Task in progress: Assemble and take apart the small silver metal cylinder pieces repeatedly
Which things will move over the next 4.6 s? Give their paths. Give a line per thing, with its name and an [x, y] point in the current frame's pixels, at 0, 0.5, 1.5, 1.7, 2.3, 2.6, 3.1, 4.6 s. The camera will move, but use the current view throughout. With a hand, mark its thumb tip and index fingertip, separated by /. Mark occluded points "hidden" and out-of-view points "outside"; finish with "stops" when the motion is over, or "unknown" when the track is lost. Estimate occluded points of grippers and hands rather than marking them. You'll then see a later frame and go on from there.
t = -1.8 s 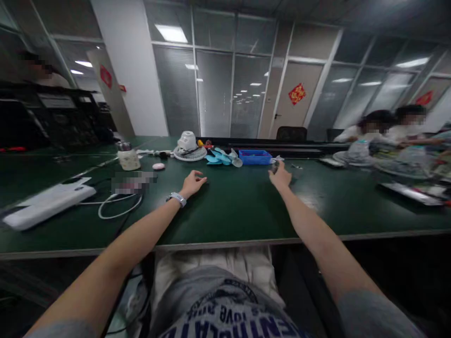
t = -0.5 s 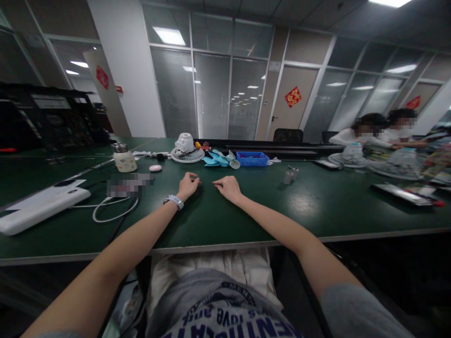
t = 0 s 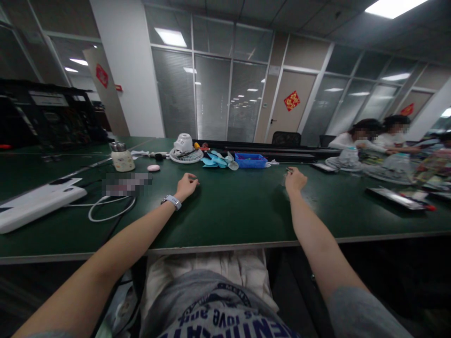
small silver metal cylinder: hidden hidden hidden [291, 176] [228, 168] [201, 179] [202, 182] hidden
left hand: [197, 180]/[196, 178] [197, 180]/[196, 178] [197, 181]/[196, 178] [197, 181]/[196, 178] [195, 180]/[195, 177] [200, 172]/[198, 174] [197, 169]/[192, 165] [191, 174]/[190, 177]
right hand: [291, 173]/[290, 170] [290, 173]/[287, 169] [291, 167]/[291, 173] [293, 168]/[293, 174] [229, 162]/[227, 162] [195, 186]/[194, 186] [197, 187]/[204, 179] [277, 174]/[288, 166]

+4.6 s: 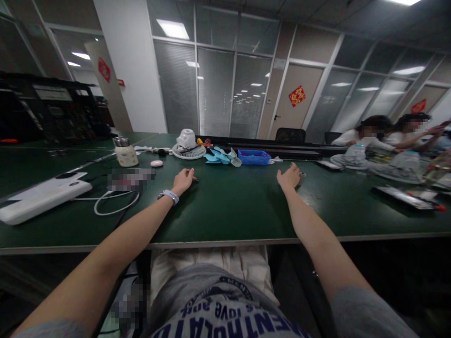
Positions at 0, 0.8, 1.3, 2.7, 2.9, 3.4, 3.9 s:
small silver metal cylinder: hidden [300, 177] hidden hidden hidden [295, 175] [242, 168]
tiny metal pin: hidden [196, 180] [293, 164] hidden hidden hidden hidden
right hand: [280, 171]/[292, 164] [196, 180]/[197, 181] [296, 163]/[297, 164] [285, 177]/[293, 172] [288, 176]/[297, 170] [298, 174]/[306, 170] [244, 162]/[248, 152]

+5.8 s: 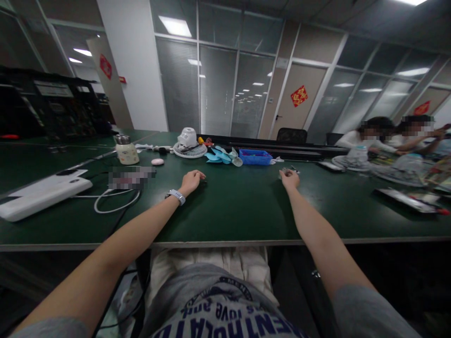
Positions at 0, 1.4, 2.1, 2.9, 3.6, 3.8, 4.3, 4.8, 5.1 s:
small silver metal cylinder: [283, 174] [286, 175] [286, 174] [285, 173] [285, 172] [261, 167] [218, 177] [216, 181] [215, 181]
left hand: [198, 174]/[204, 177] [195, 178]/[201, 179] [196, 180]/[201, 179] [196, 180]/[201, 179] [196, 180]/[201, 179] [194, 179]/[199, 178] [210, 172]/[211, 172] [215, 172]/[215, 174] [213, 168]/[214, 169]
right hand: [279, 171]/[284, 170] [223, 178]/[219, 177] [290, 169]/[287, 165] [281, 175]/[286, 168] [280, 175]/[287, 168] [256, 170]/[262, 162] [213, 184]/[218, 169] [211, 186]/[215, 168] [211, 186]/[215, 168]

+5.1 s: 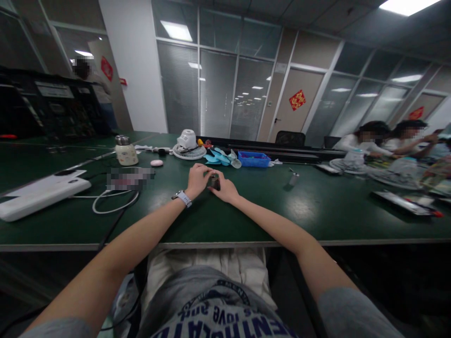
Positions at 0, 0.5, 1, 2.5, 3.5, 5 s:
small silver metal cylinder: [214, 182] [225, 174] [282, 175] [281, 177] [282, 173] [216, 180]
left hand: [212, 170]/[213, 171] [208, 181]/[207, 183] [203, 174]/[204, 178] [200, 172]/[200, 176] [201, 173]/[202, 178] [214, 174]/[213, 175]
right hand: [210, 188]/[215, 170] [222, 178]/[226, 165] [278, 179]/[286, 172] [287, 170]/[283, 165] [277, 176]/[282, 168] [209, 185]/[211, 175]

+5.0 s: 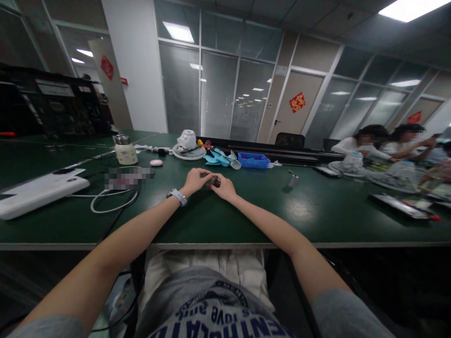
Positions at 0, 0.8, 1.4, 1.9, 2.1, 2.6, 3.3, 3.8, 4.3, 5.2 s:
small silver metal cylinder: [215, 181] [266, 171] [278, 179] [278, 179] [278, 179] [278, 179] [278, 179] [279, 177] [277, 177] [216, 182]
tiny metal pin: hidden hidden [207, 183] [206, 185] [226, 170] [280, 169] [279, 169] hidden hidden hidden
left hand: [213, 175]/[212, 175] [209, 183]/[206, 183] [198, 171]/[198, 175] [199, 172]/[200, 176] [199, 172]/[199, 176] [200, 172]/[200, 176] [199, 172]/[200, 176] [200, 173]/[200, 176] [200, 174]/[200, 176] [214, 175]/[213, 176]
right hand: [208, 185]/[210, 176] [260, 173]/[267, 168] [244, 172]/[247, 164] [209, 188]/[203, 186] [233, 174]/[227, 171] [282, 172]/[280, 166] [281, 172]/[278, 168] [274, 180]/[279, 172] [271, 179]/[278, 174] [208, 187]/[210, 180]

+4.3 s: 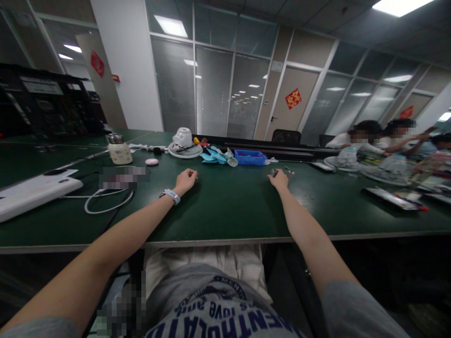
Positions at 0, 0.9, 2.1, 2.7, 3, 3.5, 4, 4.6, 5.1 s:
small silver metal cylinder: [273, 174] [212, 180] [275, 174] stops
tiny metal pin: hidden hidden [199, 182] [199, 182] [206, 178] [217, 173] [276, 167] [273, 167] hidden
left hand: [196, 172]/[197, 175] [210, 173]/[210, 174] [195, 169]/[193, 174] [194, 169]/[191, 172] [193, 168]/[191, 172] [194, 170]/[192, 173] [194, 170]/[193, 174] stops
right hand: [268, 175]/[274, 171] [204, 185]/[207, 178] [270, 176]/[277, 176] [238, 168]/[242, 160] [195, 191]/[195, 184] [219, 172]/[217, 171] [277, 168]/[278, 165] [274, 168]/[275, 167] [269, 174]/[278, 166]

